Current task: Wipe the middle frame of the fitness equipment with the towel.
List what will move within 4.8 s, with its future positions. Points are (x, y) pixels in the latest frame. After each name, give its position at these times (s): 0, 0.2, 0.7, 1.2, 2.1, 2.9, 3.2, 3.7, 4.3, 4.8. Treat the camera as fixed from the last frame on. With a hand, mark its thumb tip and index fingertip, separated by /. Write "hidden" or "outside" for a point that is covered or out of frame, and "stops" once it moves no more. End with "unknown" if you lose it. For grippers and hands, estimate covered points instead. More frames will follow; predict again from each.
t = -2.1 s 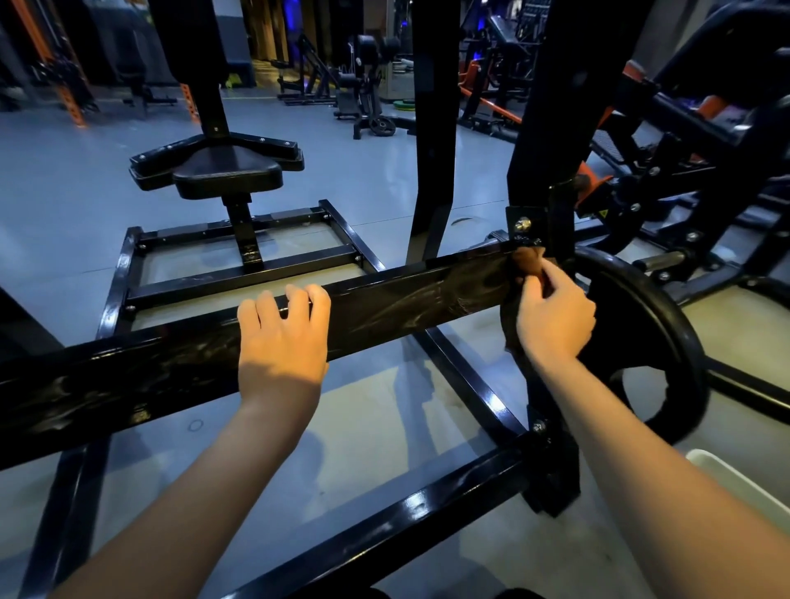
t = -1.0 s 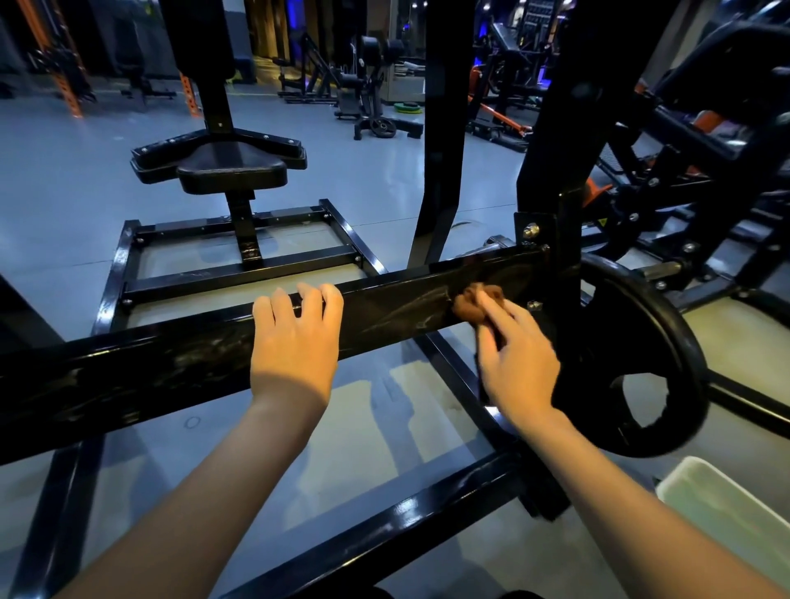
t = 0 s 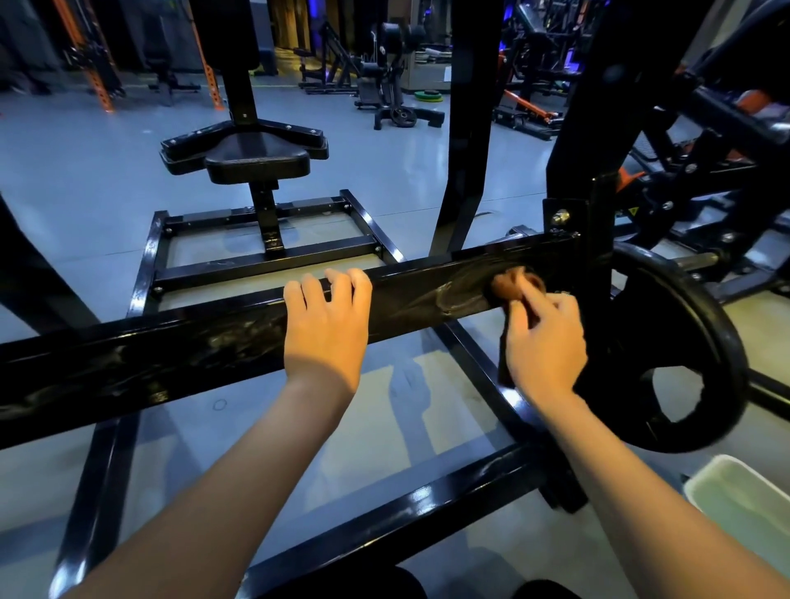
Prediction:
brown towel: (510, 288) (449, 281) (402, 306) (407, 320) (411, 312) (555, 280) (416, 313) (431, 278) (458, 291) (540, 338)
left hand: (348, 343)/(340, 274) (347, 349)/(339, 274) (350, 346)/(341, 273) (354, 340)/(345, 272) (352, 342)/(345, 274) (348, 346)/(341, 275) (349, 341)/(344, 272) (352, 344)/(345, 271) (343, 338)/(346, 267) (369, 339)/(348, 262)
right hand: (519, 303)/(524, 273) (459, 301)/(463, 263) (414, 326)/(413, 289) (421, 343)/(414, 304) (419, 333)/(422, 295) (563, 292)/(575, 268) (428, 334)/(425, 294) (439, 300)/(444, 262) (466, 298)/(481, 263) (538, 309)/(528, 317)

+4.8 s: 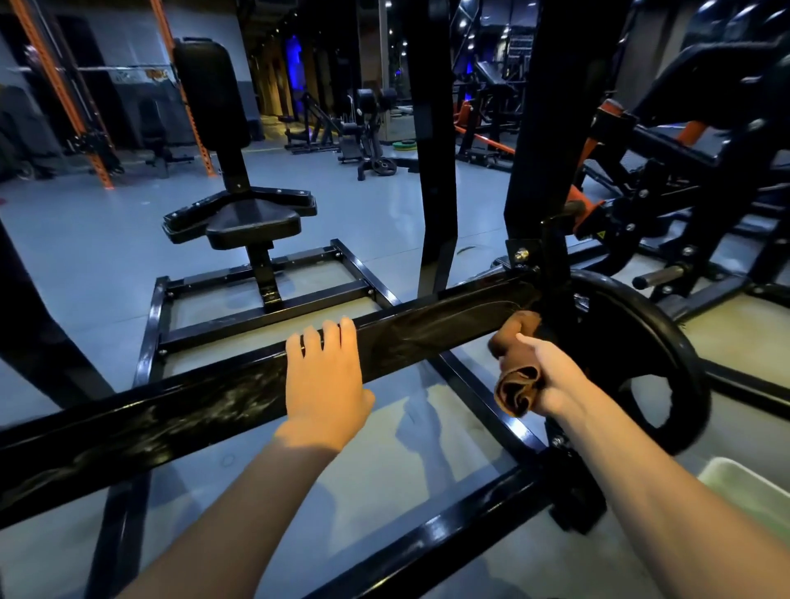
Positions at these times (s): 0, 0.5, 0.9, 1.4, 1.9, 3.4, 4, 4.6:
brown towel: (516, 364) (498, 399) (453, 379) (426, 334) (426, 329) (513, 322) (507, 294) (432, 342)
left hand: (364, 381)/(340, 315) (443, 422)/(449, 386) (461, 435)/(433, 398) (352, 393)/(321, 333) (352, 388)/(320, 336) (352, 397)/(321, 343) (342, 400)/(318, 335) (354, 389)/(327, 332)
right hand: (510, 339)/(503, 346) (474, 374)/(452, 396) (461, 358)/(460, 361) (435, 343)/(435, 318) (435, 344)/(427, 314) (522, 316)/(531, 319) (505, 291)/(509, 296) (429, 339)/(437, 345)

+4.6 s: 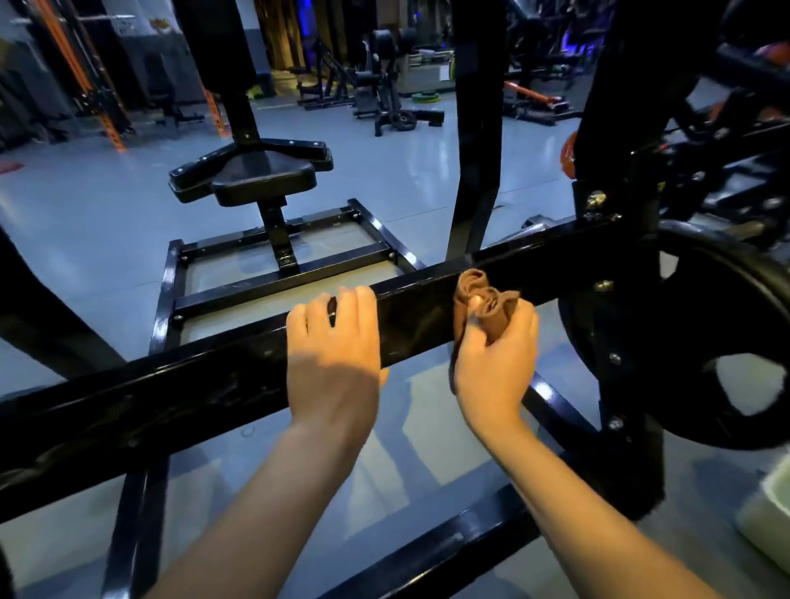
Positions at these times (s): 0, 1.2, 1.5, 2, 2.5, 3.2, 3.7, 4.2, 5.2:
brown towel: (481, 309) (474, 410) (480, 388) (432, 434) (414, 312) (381, 331) (354, 334) (337, 345) (340, 358)
left hand: (383, 365)/(350, 295) (482, 470)/(474, 422) (474, 431)/(485, 384) (416, 476)/(409, 421) (197, 441)/(101, 359) (174, 441)/(121, 384) (179, 439)/(120, 382) (177, 436)/(121, 383) (180, 440)/(122, 388)
right hand: (479, 305)/(488, 312) (504, 350)/(500, 390) (501, 365)/(487, 362) (468, 391)/(445, 387) (413, 338)/(429, 308) (395, 358)/(399, 319) (367, 357)/(373, 318) (350, 366)/(354, 330) (357, 384)/(359, 347)

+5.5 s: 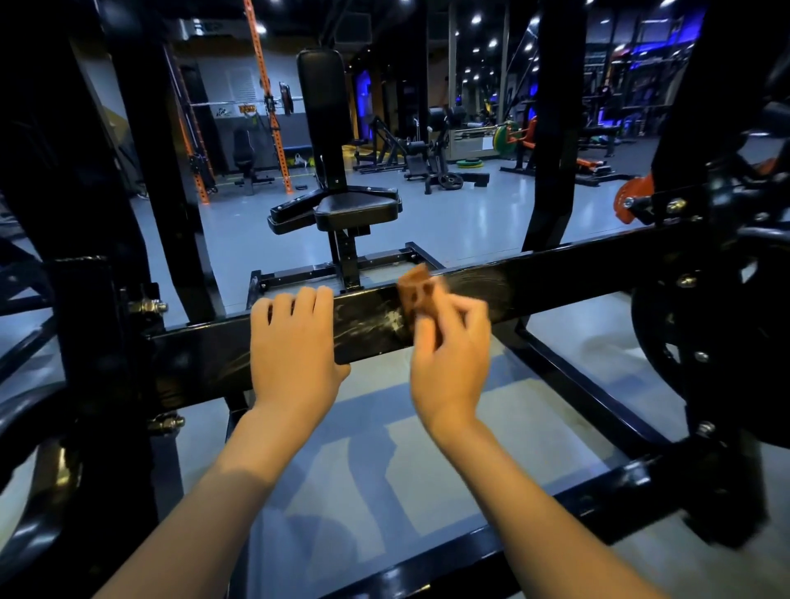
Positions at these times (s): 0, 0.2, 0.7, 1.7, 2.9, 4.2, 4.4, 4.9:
brown towel: (416, 294) (446, 313) (428, 318) (294, 341) (389, 320) (430, 293) (277, 346) (443, 285)
left hand: (347, 362)/(323, 309) (347, 360)/(323, 307) (349, 357)/(325, 303) (242, 377)/(222, 328) (242, 370)/(220, 330) (249, 375)/(224, 325) stops
right hand: (428, 315)/(436, 278) (462, 333)/(464, 299) (449, 340)/(444, 305) (314, 364)/(309, 322) (410, 339)/(407, 301) (439, 310)/(447, 278) (300, 366)/(285, 322) (453, 305)/(457, 271)

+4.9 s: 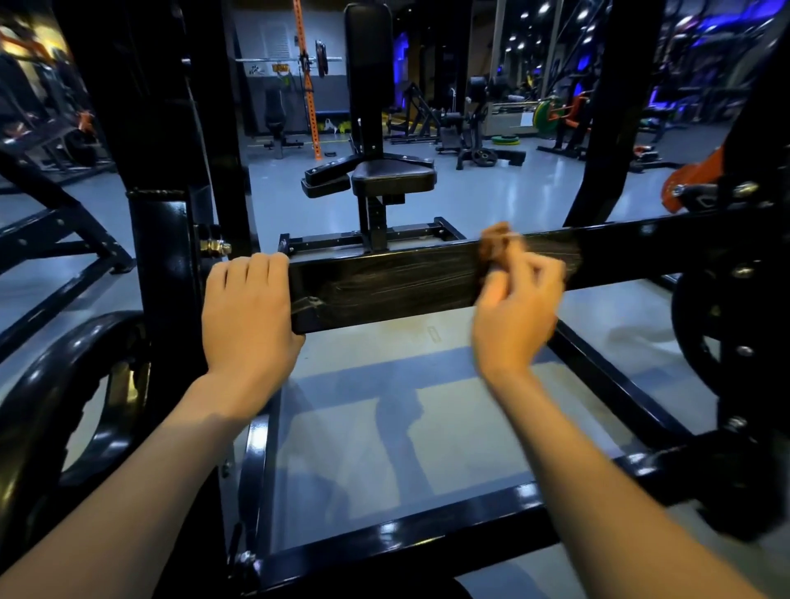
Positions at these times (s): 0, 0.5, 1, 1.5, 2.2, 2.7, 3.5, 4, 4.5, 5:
brown towel: (495, 251) (421, 268) (349, 291) (316, 298) (370, 277) (454, 331) (478, 393) (485, 412) (479, 410) (465, 250)
left hand: (297, 322)/(280, 272) (242, 355)/(135, 273) (243, 355)/(134, 270) (242, 354)/(133, 272) (241, 358)/(132, 270) (304, 348)/(313, 320) (456, 384)/(465, 374) (489, 395)/(475, 383) (473, 382)/(459, 367) (340, 311)/(320, 263)
right hand: (504, 271)/(511, 237) (432, 288)/(436, 264) (362, 313)/(361, 286) (333, 321)/(327, 293) (371, 294)/(383, 275) (468, 299)/(467, 294) (509, 356)/(499, 362) (495, 365)/(478, 382) (481, 366)/(469, 390) (442, 265)/(478, 232)

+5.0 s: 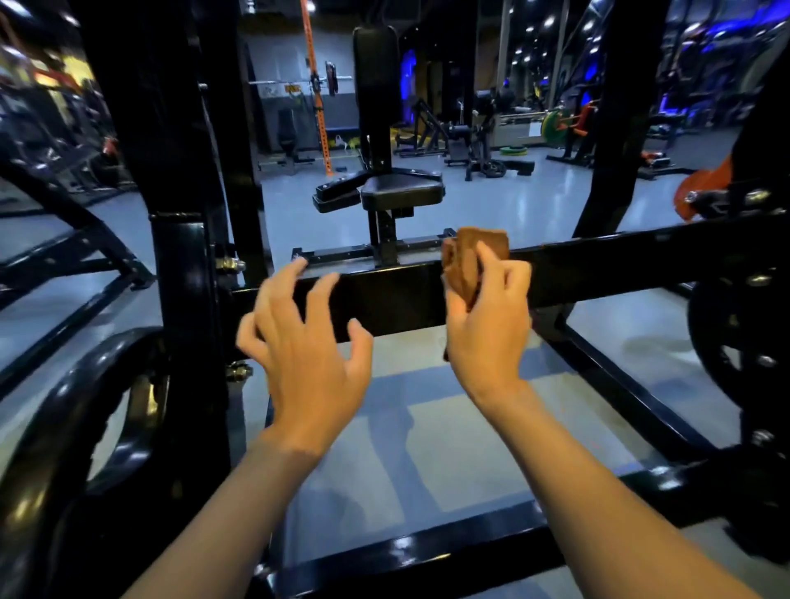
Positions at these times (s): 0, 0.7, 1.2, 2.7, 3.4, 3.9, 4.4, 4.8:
brown towel: (469, 263) (283, 274) (255, 327) (380, 324) (485, 312) (649, 258) (624, 271) (637, 259)
left hand: (347, 325)/(327, 278) (155, 289)/(175, 288) (156, 292)/(183, 299) (312, 233)/(326, 287) (426, 237)/(421, 259) (436, 238)/(425, 264) (594, 213)/(559, 236) (561, 236)/(569, 246)
right hand: (447, 278)/(481, 245) (290, 271)/(296, 252) (213, 321)/(250, 292) (380, 255)/(392, 268) (501, 237)/(501, 262) (667, 208)/(655, 243) (646, 231)/(640, 217) (652, 256)/(677, 222)

